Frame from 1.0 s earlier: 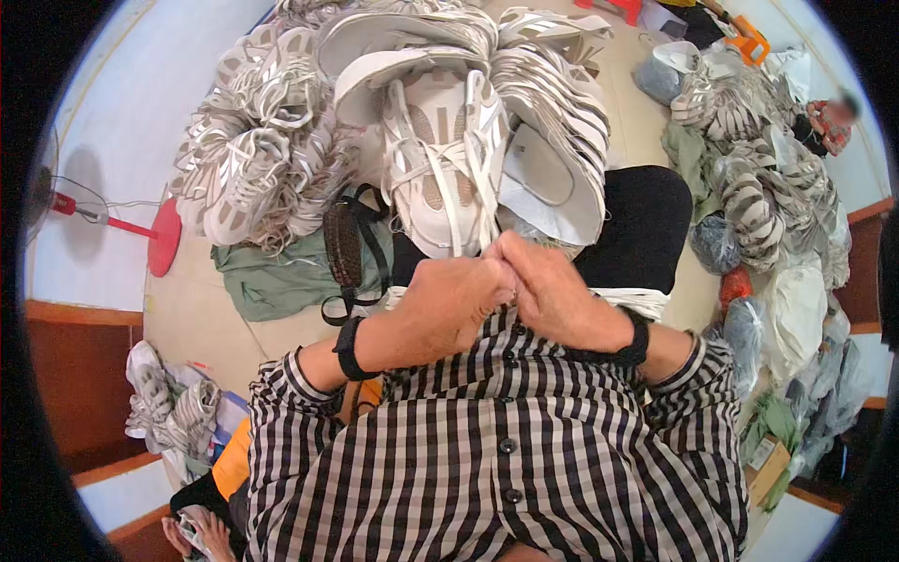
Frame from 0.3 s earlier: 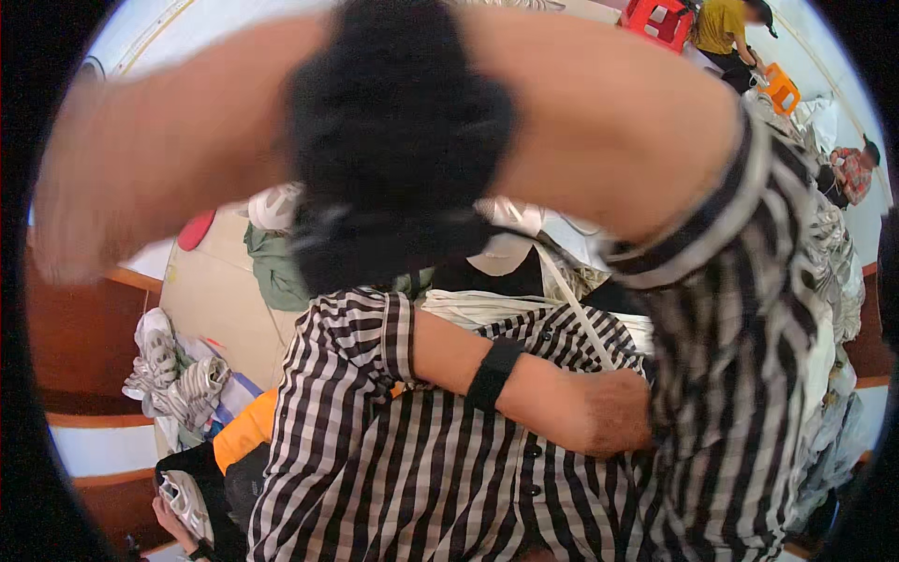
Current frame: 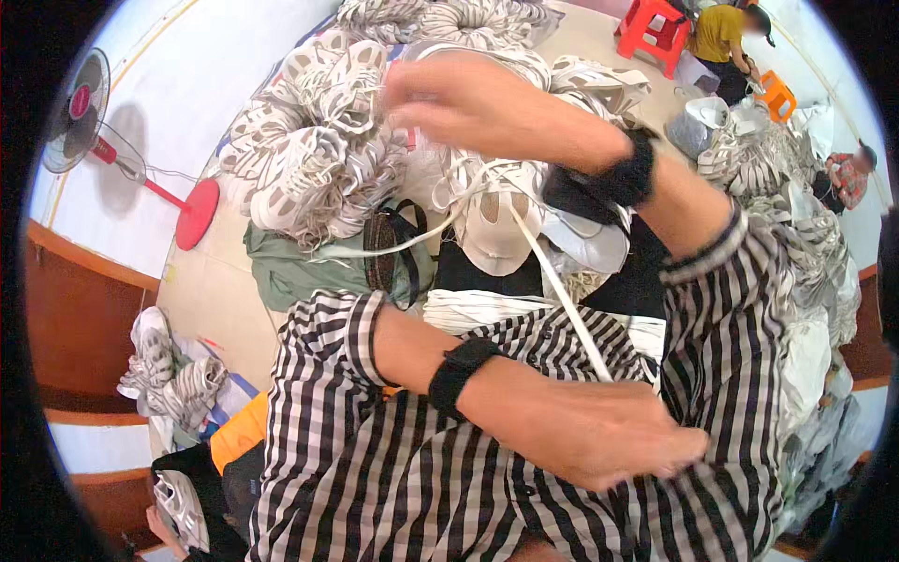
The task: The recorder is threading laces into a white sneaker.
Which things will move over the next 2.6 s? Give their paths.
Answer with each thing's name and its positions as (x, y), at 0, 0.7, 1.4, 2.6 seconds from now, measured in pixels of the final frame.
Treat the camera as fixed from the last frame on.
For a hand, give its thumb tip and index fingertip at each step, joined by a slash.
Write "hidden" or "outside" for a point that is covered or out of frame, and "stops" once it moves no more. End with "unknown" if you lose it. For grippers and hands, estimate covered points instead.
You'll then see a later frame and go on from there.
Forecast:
white shoelace: (517, 218) (542, 194) (526, 154) (451, 159)
left hand: (622, 483)/(659, 456) (578, 133)/(580, 118) (480, 157)/(478, 153) (305, 161)/(302, 160)
right hand: (410, 126)/(404, 120) (558, 210)/(561, 212) (592, 140)/(586, 138) (522, 172)/(525, 169)

